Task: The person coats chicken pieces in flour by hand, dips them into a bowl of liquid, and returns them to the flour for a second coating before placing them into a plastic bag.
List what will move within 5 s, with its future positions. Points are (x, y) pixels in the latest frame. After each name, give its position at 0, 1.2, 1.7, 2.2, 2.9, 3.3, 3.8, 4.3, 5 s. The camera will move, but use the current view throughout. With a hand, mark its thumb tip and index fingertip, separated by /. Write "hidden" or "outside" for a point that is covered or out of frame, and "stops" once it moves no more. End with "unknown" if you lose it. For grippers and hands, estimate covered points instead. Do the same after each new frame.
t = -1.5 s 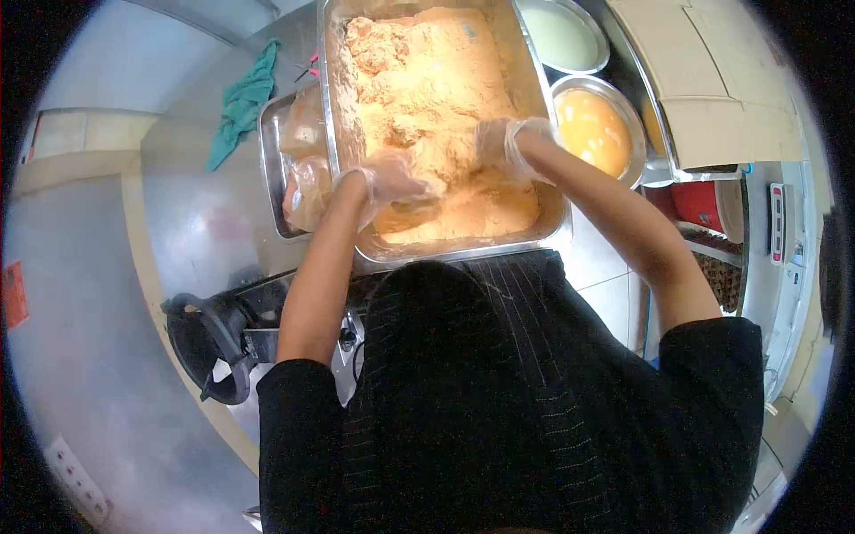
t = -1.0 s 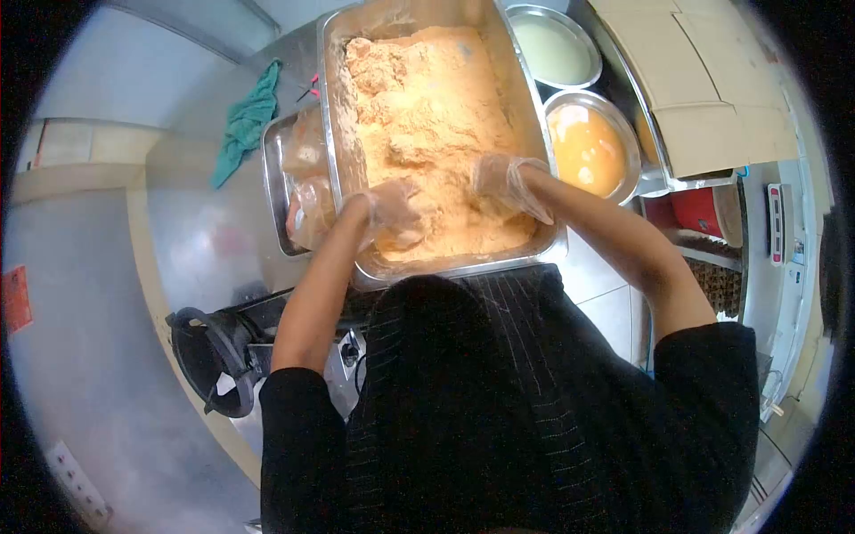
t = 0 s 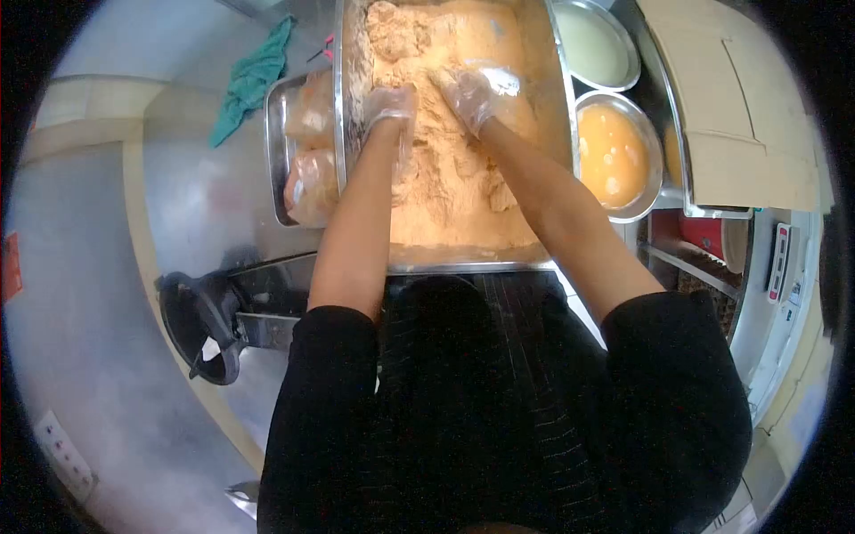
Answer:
left hand: (413, 92)/(396, 91) (445, 192)/(433, 148) (427, 195)/(413, 177) (408, 203)/(409, 156) (430, 191)/(423, 163) (435, 195)/(416, 170) (434, 221)/(424, 189) (442, 181)/(423, 139) (436, 180)/(419, 142)
right hand: (433, 80)/(446, 75) (481, 183)/(485, 175) (491, 198)/(498, 187) (486, 203)/(487, 162) (483, 205)/(486, 167) (493, 194)/(482, 167) (499, 191)/(487, 167) (496, 188)/(489, 174) (497, 181)/(489, 154)

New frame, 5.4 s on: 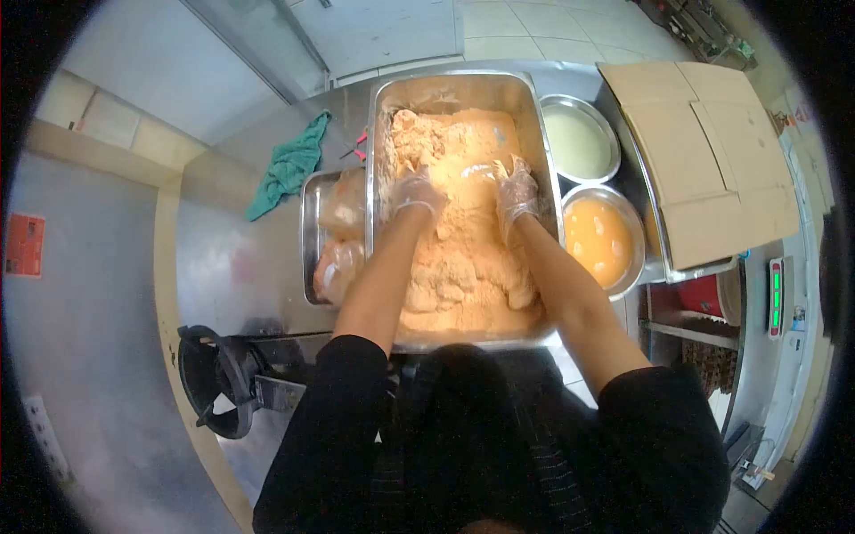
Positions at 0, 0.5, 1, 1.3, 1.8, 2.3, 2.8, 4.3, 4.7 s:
floured chicken piece: hidden hidden hidden hidden hidden hidden hidden (503, 265) (517, 209)
left hand: (433, 188)/(420, 162) (420, 153)/(409, 136) (443, 231)/(437, 230) (454, 306)/(462, 273) (436, 267)/(438, 242) (446, 254)/(424, 224) (427, 236)/(401, 209) (433, 190)/(412, 183) (434, 187)/(412, 174)
right hand: (494, 161)/(511, 151) (435, 189)/(433, 175) (477, 209)/(482, 210) (484, 281)/(492, 274) (502, 262)/(501, 247) (479, 257)/(486, 240) (488, 234)/(490, 223) (515, 271)/(510, 263) (504, 214)/(511, 204)

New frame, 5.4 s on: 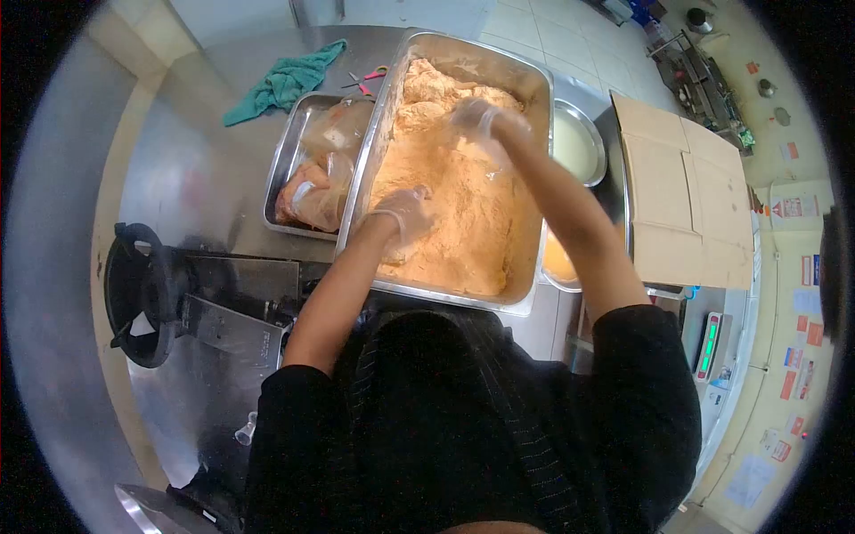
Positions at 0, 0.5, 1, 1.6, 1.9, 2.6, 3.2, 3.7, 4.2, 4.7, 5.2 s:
clear plastic chicken bag: (311, 195) (311, 195) (311, 195) (311, 195) (311, 195) (311, 195) (311, 195) (317, 196) (310, 154) (302, 169) (299, 182)
floured chicken piece: (457, 127) (479, 123) stops
floured chicken drumstick: (422, 200) (434, 169) (481, 86) stops
round floured chicken piece: hidden hidden hidden (415, 248) (445, 226) (504, 109) stops
left hand: (429, 214)/(422, 192) (437, 171)/(420, 161) (414, 244)/(396, 218) (424, 207)/(416, 190) (416, 184)/(398, 168) (438, 177)/(420, 181) (371, 129)/(353, 133) (323, 180)/(316, 182) (271, 127)/(273, 116) (251, 169)/(249, 145) (240, 184)/(240, 176)
right hand: (456, 126)/(458, 119) (454, 165)/(454, 149) (479, 114)/(482, 99) (432, 251)/(423, 238) (447, 230)/(443, 216) (490, 163)/(493, 163) (505, 177)/(499, 176) (486, 181)/(482, 179) (448, 145)/(444, 145) (290, 122)/(285, 122) (290, 194)/(288, 194)

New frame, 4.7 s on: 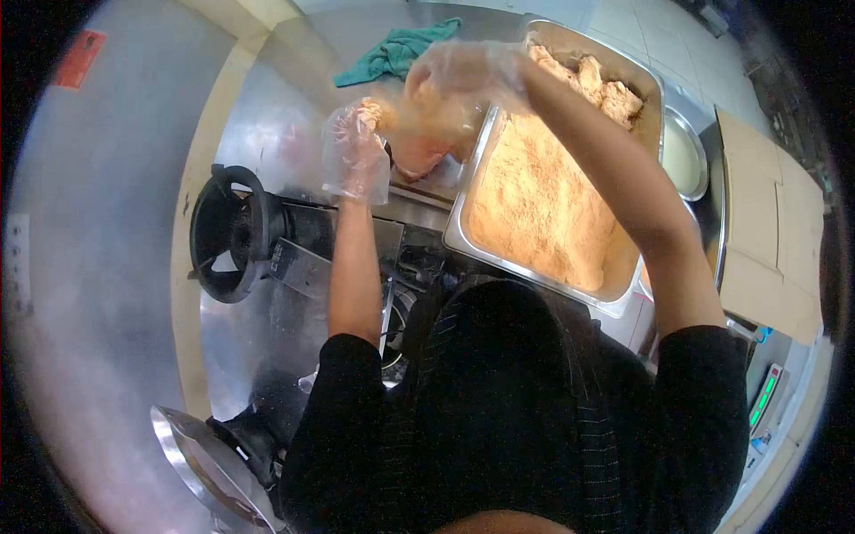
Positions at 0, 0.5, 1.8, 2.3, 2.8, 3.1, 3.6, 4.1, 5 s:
clear plastic chicken bag: (421, 133) (404, 148) (426, 134) (420, 130) (565, 131) (593, 175) (646, 170) (659, 156) (638, 165)
left hand: (368, 127)/(369, 103) (362, 136)/(361, 129) (373, 123)/(393, 124) (367, 119)/(390, 119) (500, 71)/(492, 65) (555, 92)/(555, 103) (665, 77)/(636, 64) (671, 76)/(652, 66) outside
right hand: (418, 85)/(411, 84) (408, 156)/(404, 156) (419, 147)/(418, 137) (387, 128)/(390, 125) (541, 98)/(524, 94) (602, 151)/(585, 142) (657, 175)/(640, 144) (652, 184)/(636, 165) (690, 177)/(663, 149)

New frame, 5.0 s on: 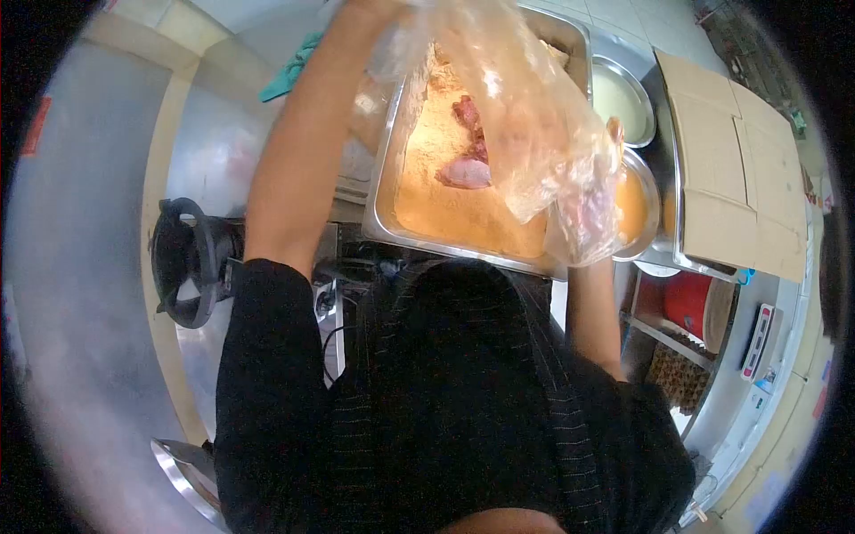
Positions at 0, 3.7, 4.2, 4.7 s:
clear plastic chicken bag: (534, 113) (321, 125) stops
left hand: outside (458, 151)/(452, 137) (467, 143)/(463, 150) (457, 202)/(469, 166)
right hand: (611, 116)/(575, 94) (513, 165)/(511, 152) (456, 152)/(461, 150) (487, 202)/(499, 182)

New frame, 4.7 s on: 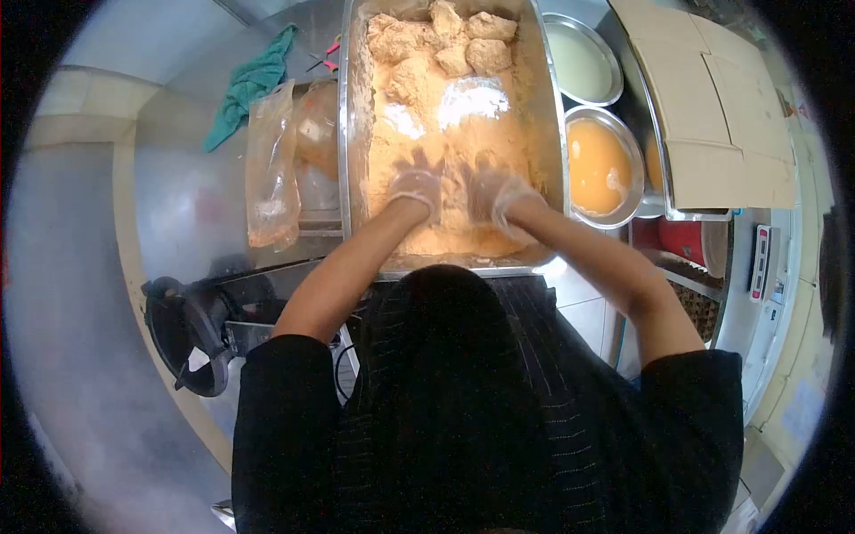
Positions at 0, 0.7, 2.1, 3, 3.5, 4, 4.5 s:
chicken thigh piece: hidden hidden (502, 200) (459, 154) (468, 136) stops
chicken piece: hidden hidden hidden (414, 159) (457, 198) (441, 173) (437, 176)
left hand: (434, 205)/(436, 163) (440, 221)/(433, 180) (418, 197)/(407, 173) (428, 164)/(421, 134) (445, 219)/(432, 189) (407, 174)/(390, 139) (402, 150)/(395, 129)
right hand: (465, 203)/(473, 177) (475, 176)/(483, 163) (494, 174)/(483, 159) (456, 156)/(447, 148) (465, 200)/(479, 174) (493, 158)/(501, 152) (472, 165)/(473, 160)

